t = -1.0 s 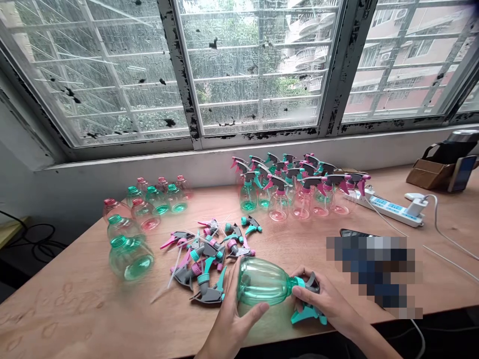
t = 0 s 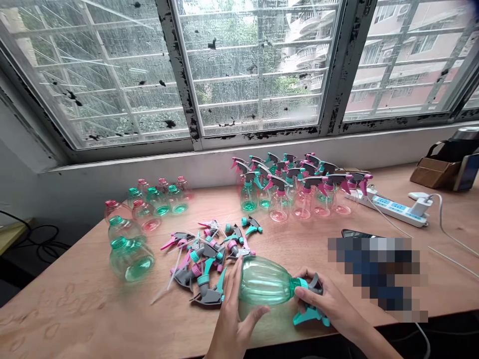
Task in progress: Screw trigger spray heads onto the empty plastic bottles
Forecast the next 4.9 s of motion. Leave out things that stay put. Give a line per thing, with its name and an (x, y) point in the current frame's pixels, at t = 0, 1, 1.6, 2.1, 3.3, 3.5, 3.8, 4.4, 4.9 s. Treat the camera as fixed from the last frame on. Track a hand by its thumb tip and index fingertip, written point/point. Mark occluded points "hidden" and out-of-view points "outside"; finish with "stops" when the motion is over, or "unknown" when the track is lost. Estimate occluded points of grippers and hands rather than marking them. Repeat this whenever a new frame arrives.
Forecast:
left hand: (263, 301)/(243, 260) (255, 294)/(247, 269) (256, 296)/(245, 266) (256, 297)/(246, 268) (255, 294)/(244, 273) (255, 293)/(244, 264) (256, 293)/(246, 268) (256, 293)/(246, 264) (258, 295)/(249, 265)

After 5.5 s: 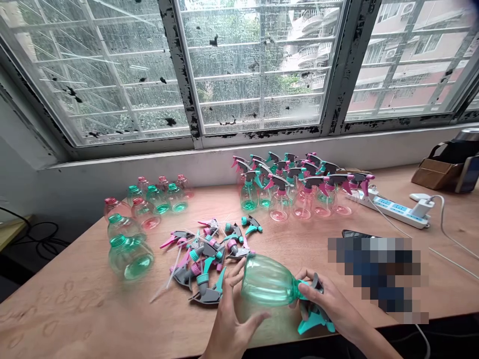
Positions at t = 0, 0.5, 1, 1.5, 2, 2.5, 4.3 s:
green plastic bottle: (269, 282) (269, 283) (270, 290) (265, 322) (279, 310) (266, 208) (260, 214)
teal and grey spray head: (315, 302) (315, 303) (318, 310) (328, 350) (356, 335) (295, 198) (264, 189)
pink plastic bottle: (145, 214) (145, 214) (145, 214) (145, 214) (145, 214) (145, 214) (160, 192)
teal and grey spray head: (252, 222) (252, 222) (252, 222) (252, 222) (252, 222) (256, 230) (250, 258)
left hand: (263, 307)/(250, 274) (262, 308)/(249, 275) (264, 321)/(248, 279) (244, 331)/(242, 265) (271, 358)/(269, 263) (265, 232)/(264, 223) (164, 184)/(142, 177)
right hand: (297, 285)/(299, 291) (297, 285)/(300, 293) (297, 285)/(303, 306) outside/(301, 330) (320, 340)/(320, 319) (287, 208)/(292, 204) (287, 304)/(271, 305)

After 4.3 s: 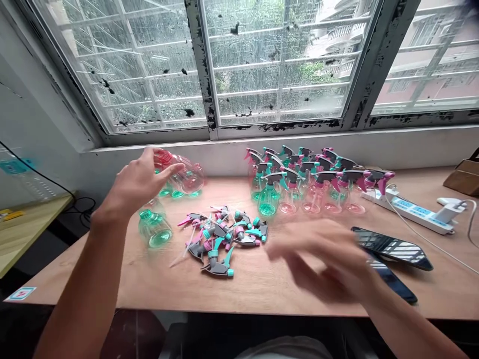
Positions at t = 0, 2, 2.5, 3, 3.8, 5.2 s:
pink plastic bottle: (182, 174) (293, 248) (280, 243) (278, 258) (270, 266) (269, 266)
pink and grey spray head: hidden (388, 252) (379, 253) (371, 255) (314, 276) (311, 275)
left hand: (185, 167)/(166, 160) (315, 271)/(290, 230) (298, 263)/(277, 233) (293, 289)/(277, 232) (270, 279)/(252, 244) (271, 288)/(246, 240)
right hand: (283, 268)/(270, 267) (391, 245)/(388, 233) unknown

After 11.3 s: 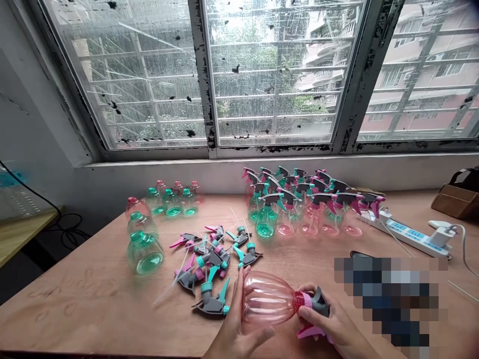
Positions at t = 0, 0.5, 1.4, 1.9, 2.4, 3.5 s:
left hand: (270, 332)/(242, 268) (270, 325)/(245, 268) (265, 321)/(242, 267) (267, 322)/(243, 266) (267, 321)/(244, 266) (269, 326)/(244, 268)

